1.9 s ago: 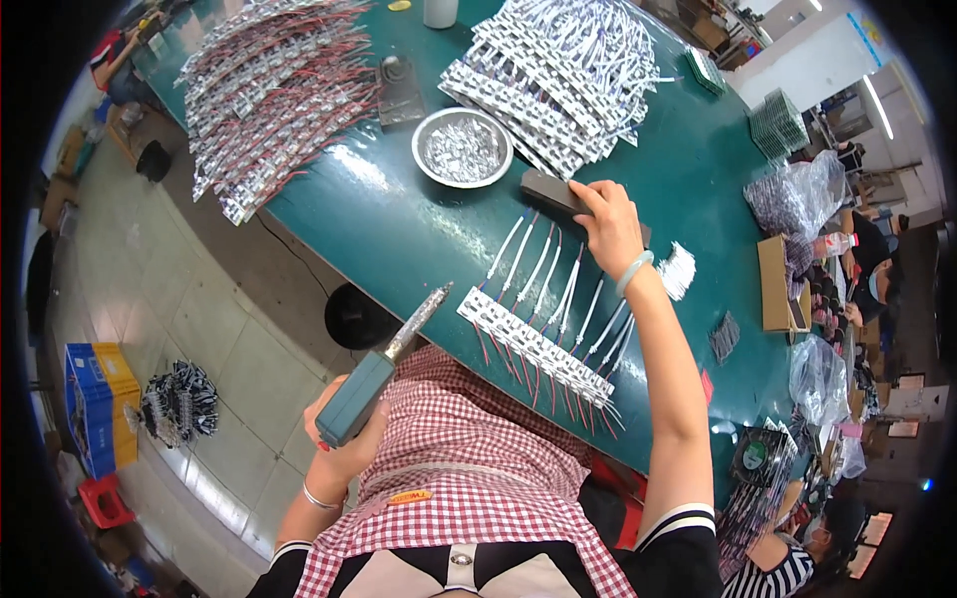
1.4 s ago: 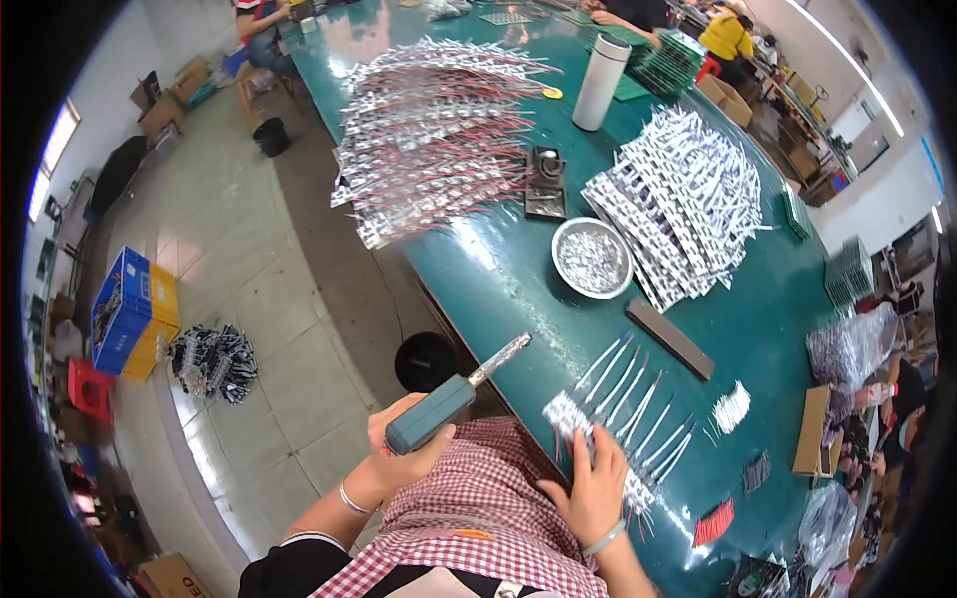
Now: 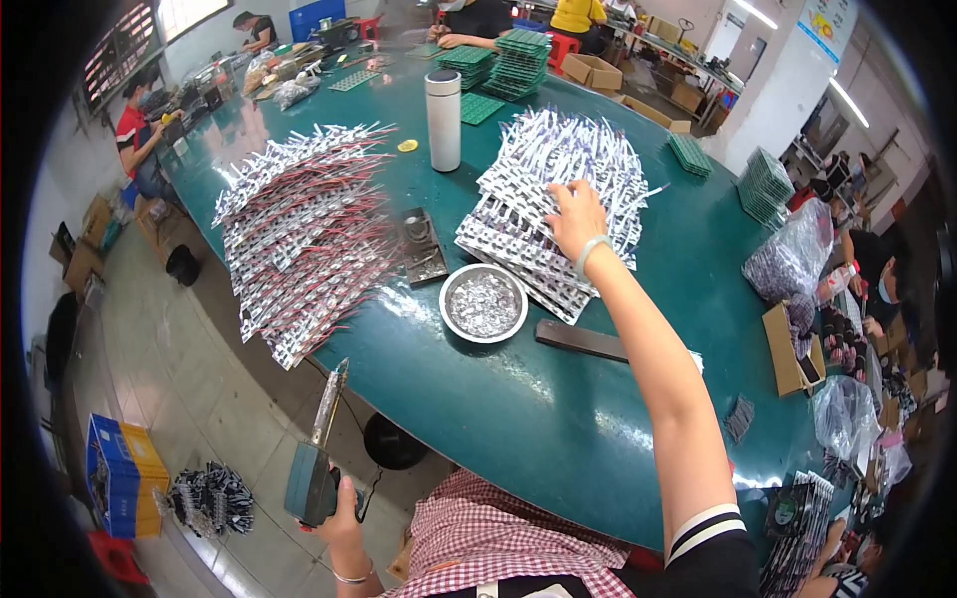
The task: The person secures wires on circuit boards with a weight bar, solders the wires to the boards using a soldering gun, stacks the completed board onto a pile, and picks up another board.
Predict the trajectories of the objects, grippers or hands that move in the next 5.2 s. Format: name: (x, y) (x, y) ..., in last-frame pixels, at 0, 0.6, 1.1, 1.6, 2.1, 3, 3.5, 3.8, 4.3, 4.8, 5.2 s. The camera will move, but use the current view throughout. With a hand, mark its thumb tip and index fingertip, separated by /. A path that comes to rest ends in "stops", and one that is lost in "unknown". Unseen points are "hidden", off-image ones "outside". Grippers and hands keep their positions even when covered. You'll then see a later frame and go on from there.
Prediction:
green soldering gun: (314, 460) (321, 461) (370, 468) (365, 471) (388, 475) (504, 530) (548, 541) (551, 541) (553, 541) (554, 541) (545, 543)
dark metal weight bar: (601, 345) (601, 345) (585, 346) (598, 362) (583, 455) (575, 449) stops
white circuit board strip with wires: (538, 206) (568, 442) (574, 476) stops
small bunch of red wires: hidden hidden hidden hidden hidden (694, 489) (632, 510) stops
left hand: (342, 482)/(320, 464) (345, 480)/(325, 460) (391, 494)/(373, 472) (395, 497)/(370, 471) (413, 505)/(397, 479) (499, 557)/(500, 538) (532, 562)/(539, 549) stops
right hand: (548, 219)/(550, 190) (577, 460)/(571, 432) (600, 369)/(602, 336) (619, 394)/(622, 362) (604, 478)/(611, 448) (696, 493)/(699, 490) (636, 519)/(643, 511) stops

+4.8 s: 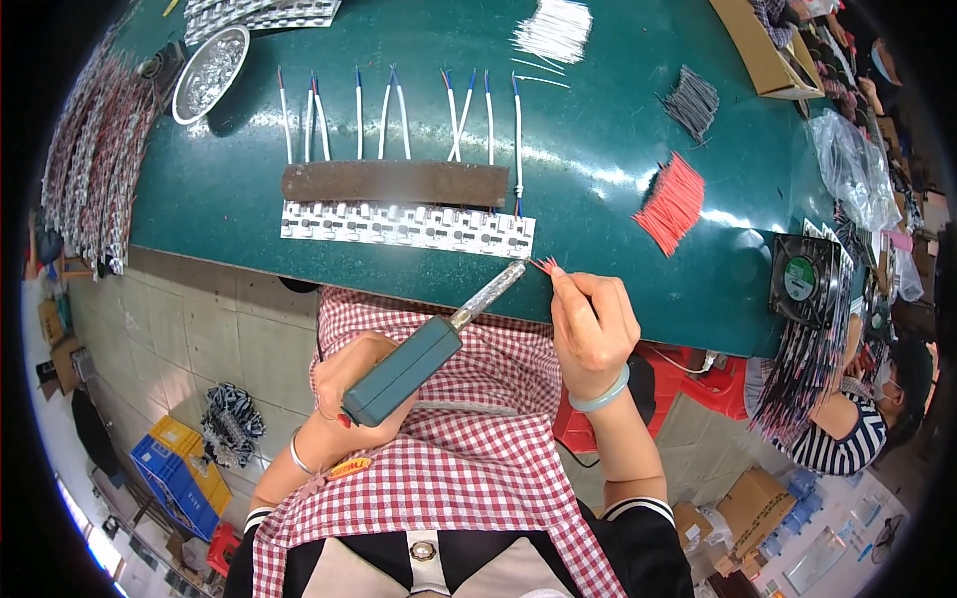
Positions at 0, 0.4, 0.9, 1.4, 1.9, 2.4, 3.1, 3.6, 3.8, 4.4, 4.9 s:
green soldering gun: (434, 339) (416, 346) (432, 340) (406, 350) (384, 334) (404, 342) (407, 347) (375, 344) (379, 344) (400, 343) (372, 356)
small bunch of red wires: (547, 266) (547, 266) (547, 267) (549, 266) (599, 280) (510, 267) (508, 266) (537, 287) (507, 276) (496, 261) (497, 260)
left hand: (406, 379)/(404, 358) (398, 381)/(396, 366) (409, 380)/(403, 353) (403, 376)/(395, 356) (385, 372)/(378, 353) (388, 379)/(383, 359) (391, 382)/(379, 365) (378, 376)/(364, 351) (375, 377)/(364, 354) (382, 382)/(371, 357) (376, 378)/(361, 360)
right hand: (559, 283)/(561, 269) (560, 282)/(561, 267) (559, 284)/(560, 270) (562, 285)/(561, 269) (599, 296)/(604, 284) (528, 286)/(525, 265) (526, 286)/(522, 264) (553, 301)/(547, 286) (524, 291)/(519, 278) (512, 278)/(504, 266) (510, 280)/(505, 264)

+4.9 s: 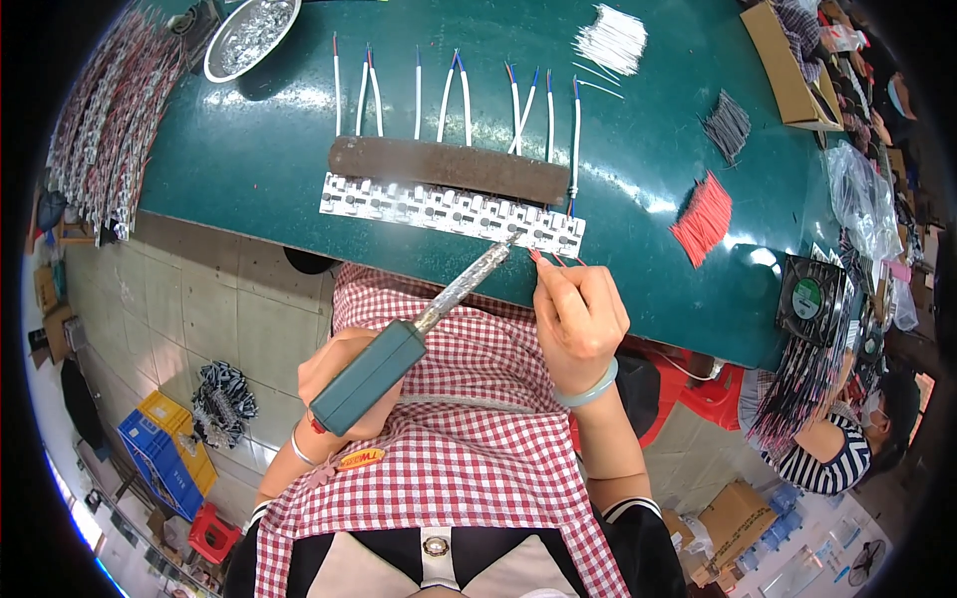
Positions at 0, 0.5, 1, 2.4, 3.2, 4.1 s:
green soldering gun: (401, 342) (389, 329) (400, 336) (381, 332) (397, 335) (366, 331)
small bunch of red wires: (535, 256) (566, 283) (509, 251) (497, 254) (487, 244) (470, 243)
left hand: (402, 366)/(389, 346) (387, 362)/(379, 343) (394, 362)/(383, 341) (380, 363)/(369, 342) (385, 364)/(374, 348) (367, 362)/(355, 341)
right hand: (545, 276)/(545, 260) (573, 296)/(574, 281) (526, 266)/(520, 254) (516, 272)/(515, 255) (506, 259)/(498, 246) (490, 260)/(481, 246)

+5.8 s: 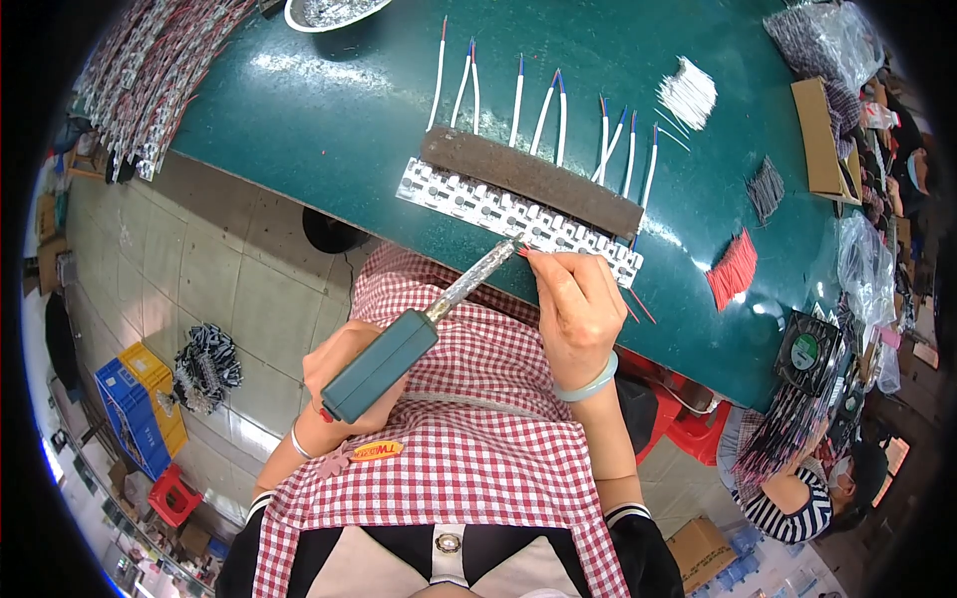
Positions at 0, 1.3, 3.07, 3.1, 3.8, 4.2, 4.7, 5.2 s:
green soldering gun: (413, 332) (404, 321) (393, 317) (393, 317) (368, 331) (365, 323) (375, 315) (373, 316)
small bunch of red wires: (525, 253) (509, 241) (485, 233) (485, 233) (497, 249) (472, 229) (466, 223) (468, 222)
left hand: (407, 359)/(395, 342) (393, 352)/(383, 332) (379, 347)/(370, 328) (380, 347)/(370, 329) (368, 353)/(356, 327) (363, 351)/(350, 326) stops
right hand: (539, 267)/(538, 253) (521, 259)/(516, 244) (500, 247)/(493, 233) (500, 247)/(492, 233) (515, 264)/(511, 253) (484, 243)/(476, 231) stops

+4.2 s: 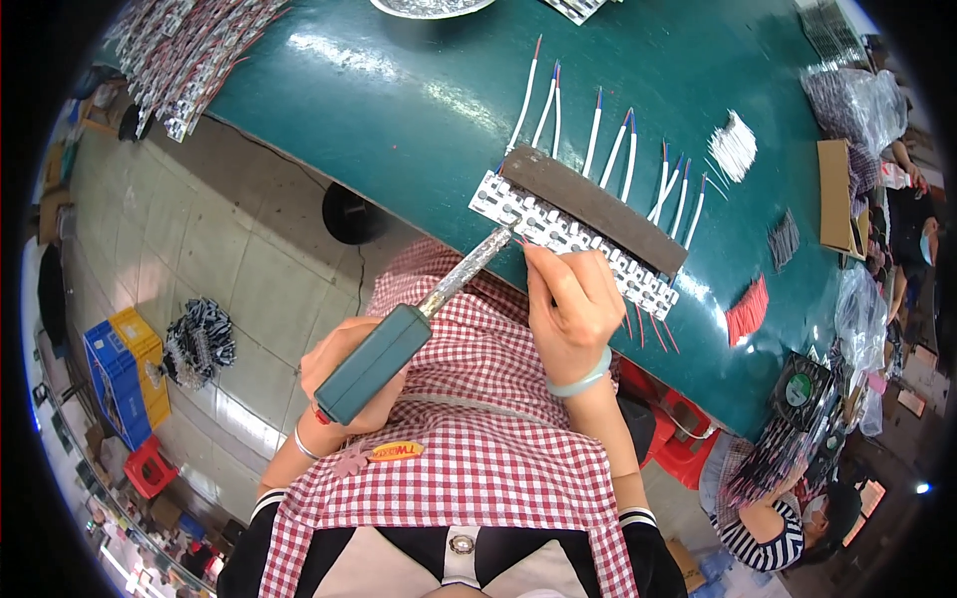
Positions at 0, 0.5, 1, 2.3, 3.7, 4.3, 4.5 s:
green soldering gun: (405, 326) (415, 319) (413, 320) (392, 312) (390, 306) hidden hidden
small bunch of red wires: (526, 247) (519, 239) (520, 238) (500, 227) (492, 219) hidden hidden
left hand: (399, 354)/(390, 328) (400, 350)/(394, 327) (398, 351)/(390, 333) (379, 350)/(371, 331) (380, 344)/(377, 327) unknown
right hand: (534, 260)/(533, 250) (530, 255)/(527, 244) (529, 255)/(528, 244) (508, 237)/(511, 237) (501, 231)/(505, 231) (549, 258)/(555, 260) (699, 297)/(706, 298)

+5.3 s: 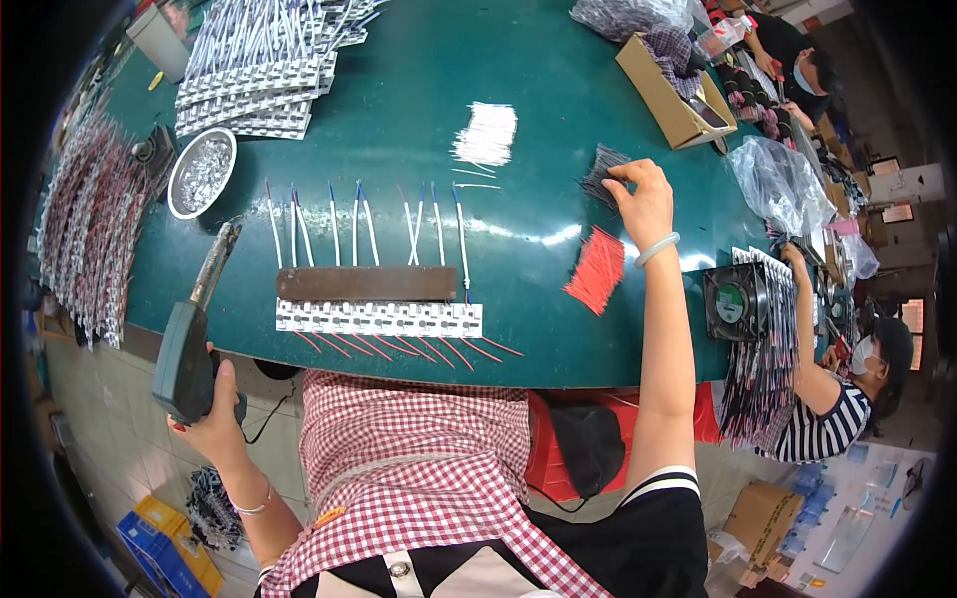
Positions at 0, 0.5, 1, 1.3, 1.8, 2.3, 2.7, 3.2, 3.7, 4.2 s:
green soldering gun: (188, 326) (217, 342) (346, 395) (398, 395) (410, 399) (406, 405) (397, 406) (383, 406) (396, 406) (386, 414)
small bunch of black wires: (607, 178) (611, 171) (505, 327) (486, 335) (483, 335) (481, 335) (484, 337) (466, 340) stops
left hand: (220, 364)/(200, 346) (253, 379)/(226, 354) (361, 441)/(348, 414) (390, 438)/(384, 417) (390, 439)/(387, 419) (389, 444)/(381, 427) (389, 438)/(380, 420) (370, 442)/(367, 424) stops
right hand: (611, 179)/(616, 174) (619, 175)/(618, 167) (519, 333)/(516, 322) (501, 349)/(497, 333) (498, 352)/(493, 332) (496, 352)/(491, 332) (501, 354)/(497, 333) (486, 355)/(478, 338) (483, 348)/(473, 335) (481, 349)/(472, 335)

